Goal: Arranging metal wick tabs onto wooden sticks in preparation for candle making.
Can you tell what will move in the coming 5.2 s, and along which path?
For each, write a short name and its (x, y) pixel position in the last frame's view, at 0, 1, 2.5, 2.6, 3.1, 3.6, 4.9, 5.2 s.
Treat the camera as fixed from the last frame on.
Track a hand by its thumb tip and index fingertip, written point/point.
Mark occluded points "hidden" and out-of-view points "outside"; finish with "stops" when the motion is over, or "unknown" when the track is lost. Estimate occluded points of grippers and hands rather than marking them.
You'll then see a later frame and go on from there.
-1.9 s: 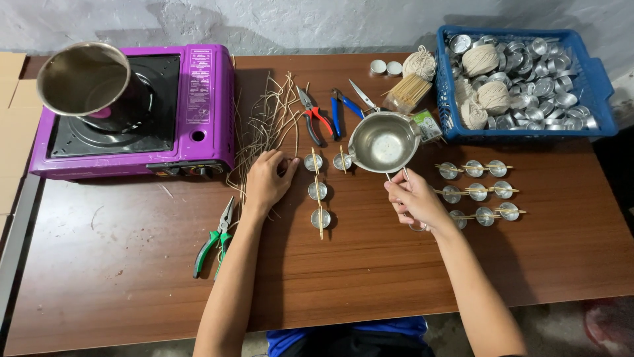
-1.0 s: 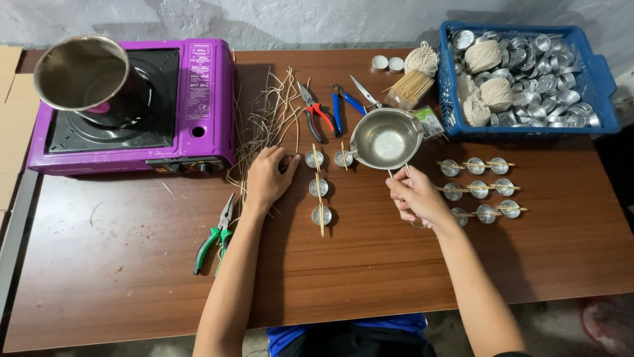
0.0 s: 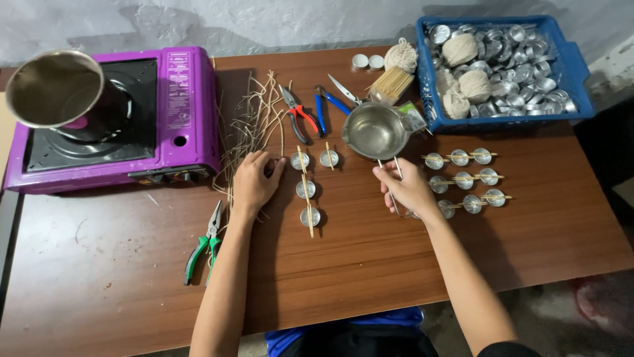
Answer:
tealight tin with wooden wick sticks: hidden (415, 185) (335, 190) stops
right hand: (375, 169)/(381, 171) (414, 199)/(417, 174) (351, 186)/(335, 191) (347, 185)/(333, 193) (339, 218)/(347, 217) (335, 203)/(335, 209) (342, 200)/(338, 207) (342, 199)/(339, 207)

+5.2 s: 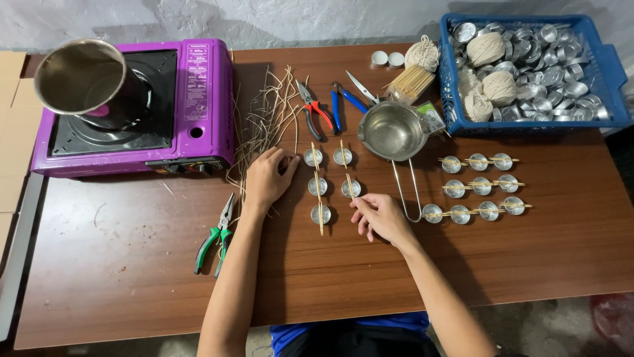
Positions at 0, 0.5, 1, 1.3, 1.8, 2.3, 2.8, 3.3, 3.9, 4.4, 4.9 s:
small steel pouring pot with wire handle: (393, 131) (393, 131) (393, 131) (393, 131) (393, 131) (393, 131) (393, 131) (392, 132) (395, 151) (391, 166) (390, 167)
right hand: (355, 200)/(351, 207) (355, 199)/(352, 207) (361, 196)/(354, 204) (360, 196)/(355, 202) (361, 195)/(354, 201) (360, 195)/(353, 200) (406, 197)/(412, 196) (393, 168)/(389, 171) (396, 194)/(398, 196) (393, 210)/(397, 211) (392, 211)/(395, 212)

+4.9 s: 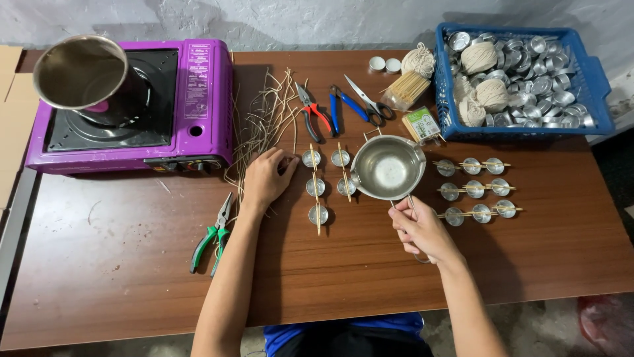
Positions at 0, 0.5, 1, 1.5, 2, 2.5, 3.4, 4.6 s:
small steel pouring pot with wire handle: (388, 168) (389, 168) (389, 168) (390, 168) (392, 166) (392, 147) (388, 136) (387, 135)
right hand: (391, 210)/(393, 212) (391, 212)/(394, 212) (392, 212)/(394, 213) (391, 212)/(395, 213) (397, 207)/(398, 209) (395, 187)/(398, 190) (384, 176)/(388, 179) (432, 230)/(432, 210)

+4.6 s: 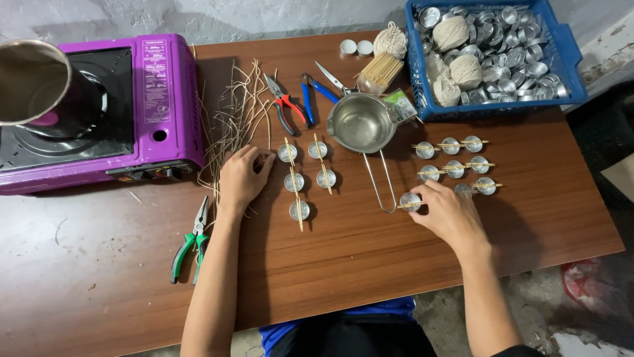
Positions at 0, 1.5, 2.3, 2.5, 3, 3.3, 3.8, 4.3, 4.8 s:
tealight tin with wooden wick sticks: (410, 202) (332, 212) (333, 212) (334, 212) (335, 209) stops
right hand: (414, 216)/(413, 195) (347, 213)/(332, 204) (324, 226)/(342, 206) (326, 225)/(342, 209) (328, 221)/(342, 207) (329, 220)/(343, 203) (341, 216)/(341, 223) stops

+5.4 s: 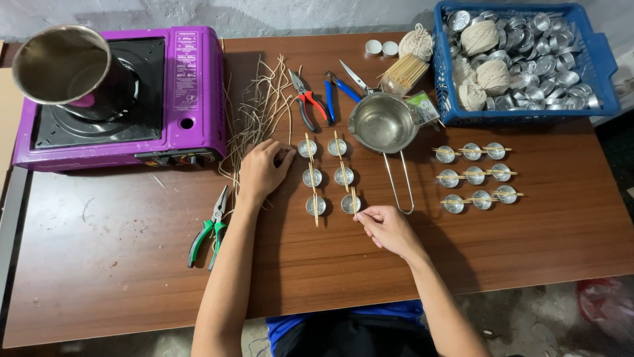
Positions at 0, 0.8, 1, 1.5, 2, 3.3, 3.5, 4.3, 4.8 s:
small steel pouring pot with wire handle: (384, 123) (384, 123) (384, 123) (384, 123) (384, 123) (384, 123) (385, 123) (393, 171) (392, 179)
right hand: (360, 217)/(356, 220) (361, 218)/(356, 223) (360, 217)/(355, 223) (359, 217)/(354, 221) (361, 216)/(356, 222) (389, 164)/(383, 168) (390, 160)/(389, 168) (403, 222)/(404, 223) (402, 228)/(403, 229)

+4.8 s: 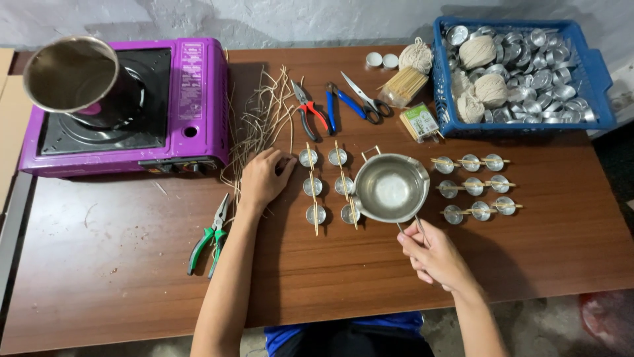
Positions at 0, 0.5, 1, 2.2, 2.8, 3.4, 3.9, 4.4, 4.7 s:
small steel pouring pot with wire handle: (391, 188) (391, 189) (391, 190) (392, 181) (392, 134) (389, 135) (369, 144) (285, 179) (278, 181)
left hand: (294, 162)/(289, 160) (294, 160)/(287, 161) (294, 160)/(286, 163) (294, 162)/(288, 160) (295, 162)/(290, 159) (288, 158)/(286, 157) (257, 177)/(253, 180) (254, 218)/(256, 208) (249, 220)/(248, 214)
right hand: (401, 237)/(402, 239) (399, 238)/(406, 246) (400, 238)/(406, 246) (402, 228)/(403, 232) (394, 179)/(400, 183) (392, 179)/(398, 184) (377, 193)/(383, 198) (301, 225)/(308, 227) (291, 226)/(298, 228)

